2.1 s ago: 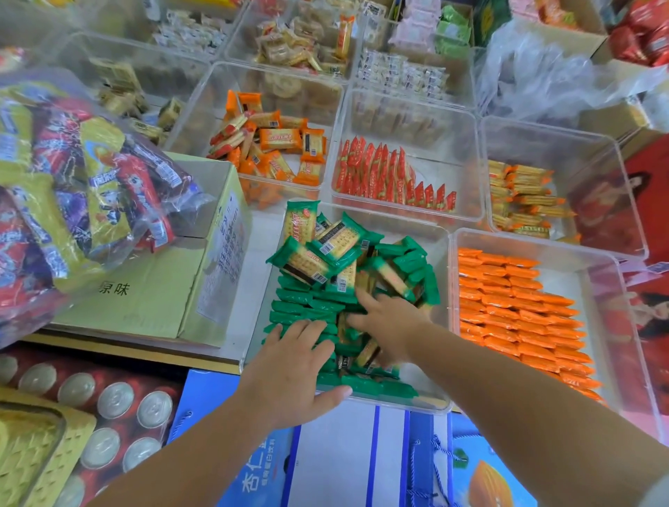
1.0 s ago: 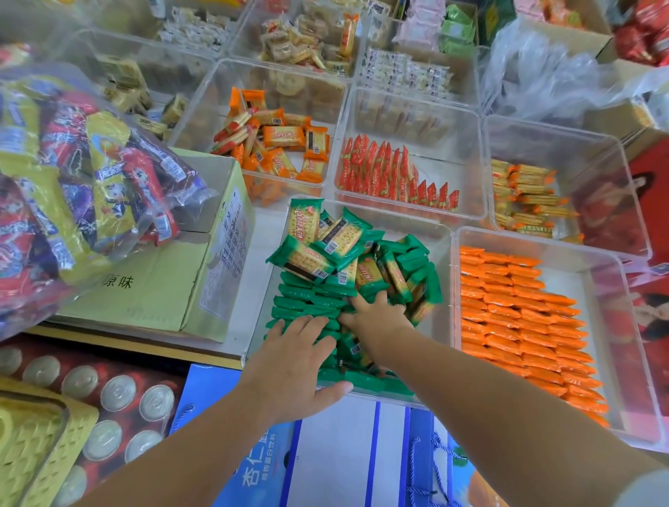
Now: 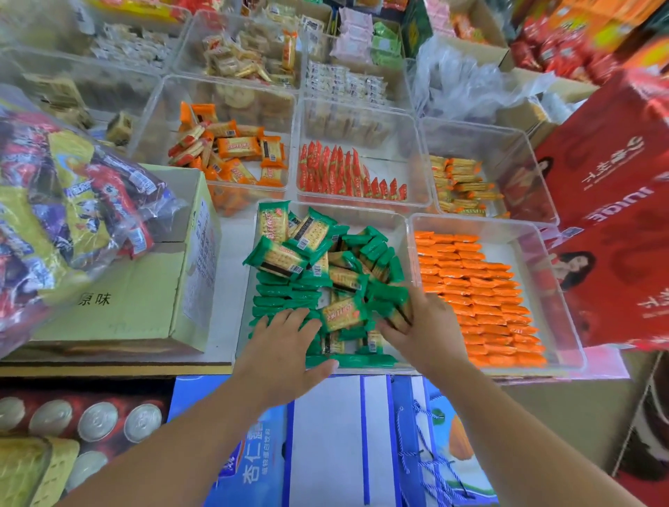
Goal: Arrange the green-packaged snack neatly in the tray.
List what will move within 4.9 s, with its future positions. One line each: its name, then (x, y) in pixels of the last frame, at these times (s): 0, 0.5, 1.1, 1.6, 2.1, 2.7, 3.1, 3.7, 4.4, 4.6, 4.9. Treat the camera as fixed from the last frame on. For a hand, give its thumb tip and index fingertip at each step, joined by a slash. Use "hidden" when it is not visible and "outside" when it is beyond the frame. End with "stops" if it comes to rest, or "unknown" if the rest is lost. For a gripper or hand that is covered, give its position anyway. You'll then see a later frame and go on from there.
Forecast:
handful of green cracker packets: (389, 300) (414, 295) (412, 294) (409, 297) (408, 298) (409, 298) (407, 299) (408, 299) (407, 301) stops
green cracker packet: (343, 313) (356, 311) (348, 314) (358, 318) (369, 329) hidden hidden hidden hidden hidden hidden
left hand: (335, 359)/(317, 320) (364, 319)/(349, 294) (351, 317)/(331, 304) (371, 330)/(342, 297) (374, 337)/(368, 332) (382, 341)/(364, 324) (388, 346)/(365, 351) (366, 344)/(366, 334) (340, 346)/(360, 347) (365, 346)/(366, 322) (384, 358)/(352, 338)
right hand: (377, 323)/(395, 305) (405, 297)/(411, 288) (410, 296)/(407, 288) (407, 298)/(407, 285) (406, 298)/(407, 284) (404, 298)/(408, 285) (401, 299)/(407, 284) (406, 297)/(407, 284) (400, 300)/(407, 287) (402, 300)/(406, 288) (408, 301)/(403, 292)

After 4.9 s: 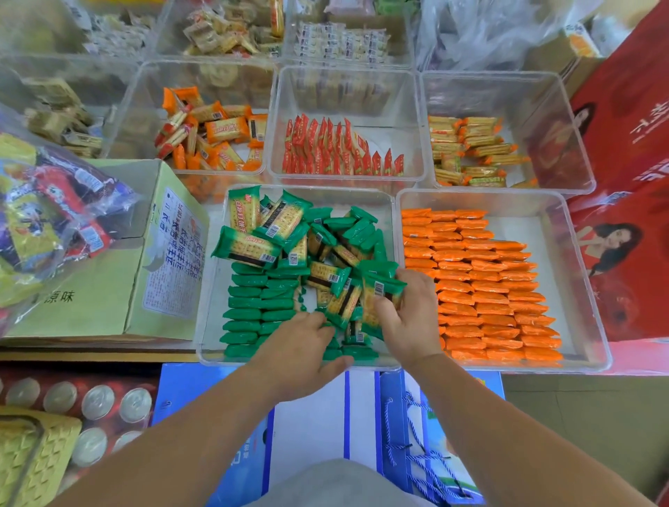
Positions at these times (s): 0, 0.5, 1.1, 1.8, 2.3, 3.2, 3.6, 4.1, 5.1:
handful of green cracker packets: (380, 296) (324, 288) hidden hidden hidden hidden hidden hidden hidden
green cracker packet: hidden hidden hidden (334, 253) (327, 256) (325, 264) hidden hidden hidden
green cracker packet: hidden hidden hidden hidden hidden hidden (324, 256) (313, 283) (312, 290)
left hand: (353, 355)/(330, 330) (347, 360)/(319, 336) (330, 324)/(317, 290) (334, 326)/(322, 304) (338, 332)/(329, 308) (337, 331)/(327, 306) (338, 332)/(331, 294) (340, 334)/(325, 301) (337, 334)/(318, 300)
right hand: (379, 293)/(382, 281) (321, 306)/(321, 280) (351, 296)/(348, 289) (339, 275)/(325, 253) (322, 255)/(343, 256) (330, 290)/(320, 263) (330, 275)/(324, 262) (333, 284)/(314, 273) (370, 274)/(339, 229)

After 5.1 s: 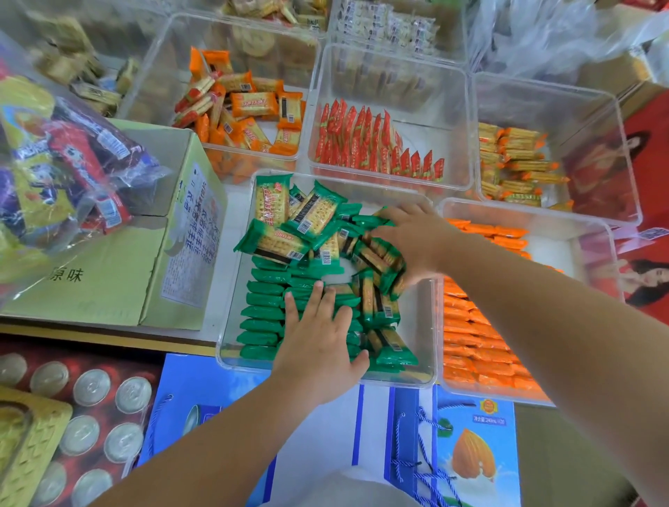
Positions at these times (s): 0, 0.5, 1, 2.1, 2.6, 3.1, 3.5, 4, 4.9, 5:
stack of green cracker packets: (391, 249) (379, 254) (389, 243) (273, 320) (290, 293) stops
green cracker packet: hidden hidden (369, 273) (369, 273) (366, 268) (358, 262) (338, 276) hidden hidden hidden
green cracker packet: hidden hidden (359, 235) (359, 235) (359, 235) (359, 235) (359, 235) (357, 237) (348, 264) (346, 268)
left hand: (365, 346)/(345, 305) (366, 344)/(352, 286) (367, 346)/(353, 293) (367, 353)/(343, 355) (372, 350)/(350, 300) (370, 349)/(350, 299) (370, 348)/(349, 292) (370, 351)/(351, 288) stops
right hand: (403, 284)/(373, 231) (404, 292)/(363, 247) (407, 273)/(378, 221) (309, 295)/(251, 284) (371, 266)/(383, 259) (358, 271)/(352, 253) (333, 283)/(338, 279) (357, 253)/(358, 262) (354, 279)/(337, 248) (354, 282)/(341, 251)

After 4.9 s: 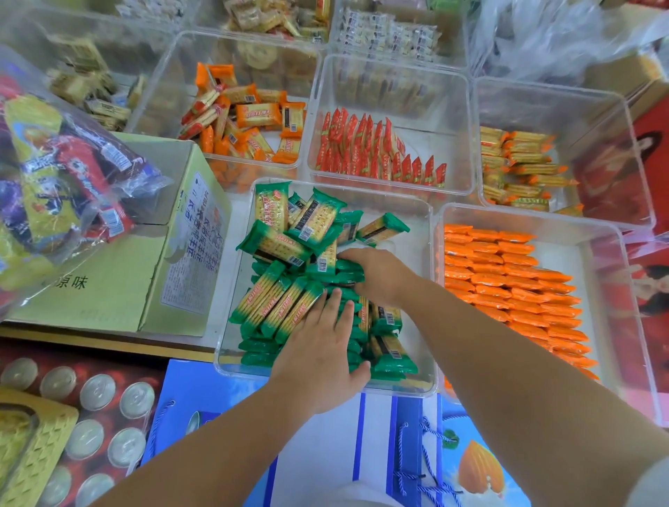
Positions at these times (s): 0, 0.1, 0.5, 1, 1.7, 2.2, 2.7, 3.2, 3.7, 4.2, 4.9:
green cracker packet: (348, 223) (348, 223) (348, 223) (349, 221) (344, 261) (349, 254) (349, 254) (349, 254) hidden hidden hidden
green cracker packet: (392, 351) (392, 351) (392, 351) (392, 351) (392, 351) (392, 351) (385, 354) (386, 270) (346, 240) (344, 251) hidden
left hand: (371, 358)/(351, 293) (370, 358)/(350, 291) (374, 356)/(357, 289) (372, 336)/(345, 272) (368, 331)/(347, 270) (374, 330)/(354, 263) (368, 336)/(353, 266) (361, 341)/(347, 268) (366, 345)/(348, 265) (343, 361)/(347, 267) (362, 341)/(347, 245)
right hand: (355, 285)/(338, 254) (355, 288)/(341, 257) (351, 279)/(336, 260) (355, 241)/(343, 230) (346, 261)/(345, 256) (370, 285)/(361, 261) (386, 354)/(361, 347) (397, 265)/(385, 259) (345, 244)/(348, 231) (347, 247)/(345, 245) (377, 267)/(375, 251)

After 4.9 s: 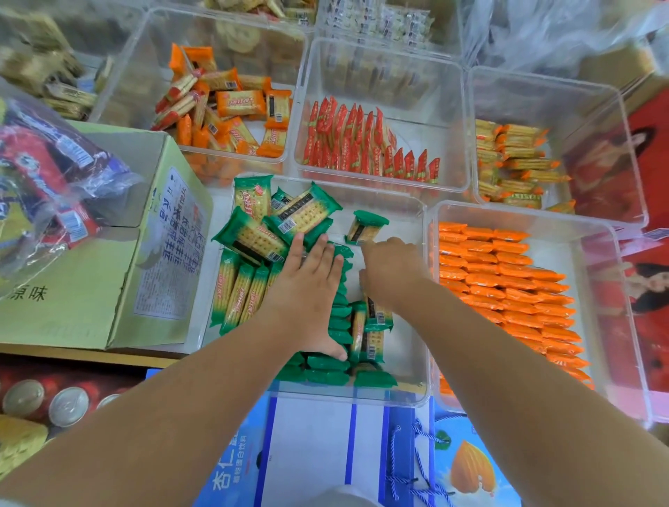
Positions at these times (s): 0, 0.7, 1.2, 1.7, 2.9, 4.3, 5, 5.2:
green cracker packet: (358, 332) (360, 330) (362, 219) (344, 232) hidden hidden hidden hidden
green cracker packet: (366, 227) (366, 227) (366, 227) hidden (361, 223) (339, 237) hidden hidden
green cracker packet: (378, 310) (378, 310) (378, 310) (378, 310) (378, 310) (369, 282) (337, 209) (332, 216)
left hand: (353, 347)/(338, 245) (351, 348)/(337, 247) (351, 349)/(338, 247) (358, 322)/(331, 261) (333, 269)/(334, 219) (332, 273)/(335, 224) (330, 274)/(327, 225) (324, 282)/(312, 246)
right hand: (369, 268)/(366, 251) (367, 322)/(358, 308) (366, 219)/(361, 208) (347, 240)/(339, 226) (360, 220)/(366, 217) (379, 297)/(372, 295) (335, 211)/(336, 198) (323, 220)/(326, 209)

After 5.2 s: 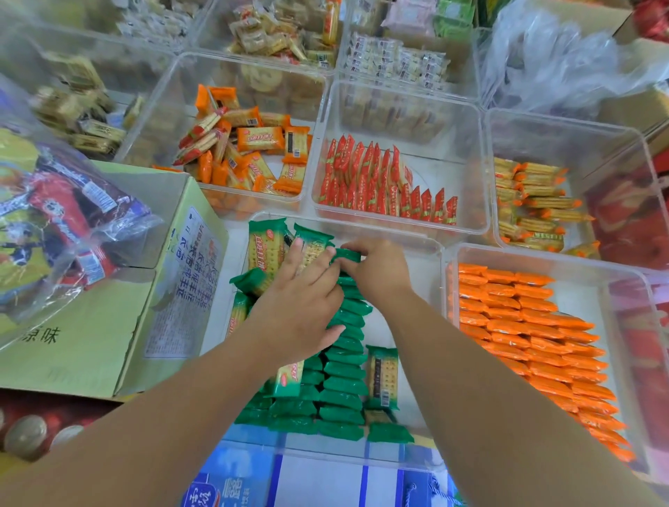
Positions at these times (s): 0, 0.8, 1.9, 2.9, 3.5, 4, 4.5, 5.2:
stack of green cracker packets: (261, 335) (261, 335) (261, 335) (261, 335) (301, 389) (301, 394) (302, 446) (286, 419)
green cracker packet: (382, 377) (382, 377) (382, 377) (376, 407) (375, 425) (381, 427) (397, 454) (397, 454)
left hand: (338, 325)/(327, 286) (295, 366)/(228, 294) (304, 378)/(243, 296) (299, 360)/(235, 293) (308, 399)/(285, 339) (318, 410)/(273, 320) (315, 447)/(298, 377) (297, 399)/(295, 376)
right hand: (338, 258)/(341, 247) (340, 248)/(343, 276) (360, 251)/(327, 273) (378, 410)/(380, 402) (355, 424)/(368, 405) (365, 418)/(378, 370) (374, 379)/(362, 363) (431, 347)/(441, 331)

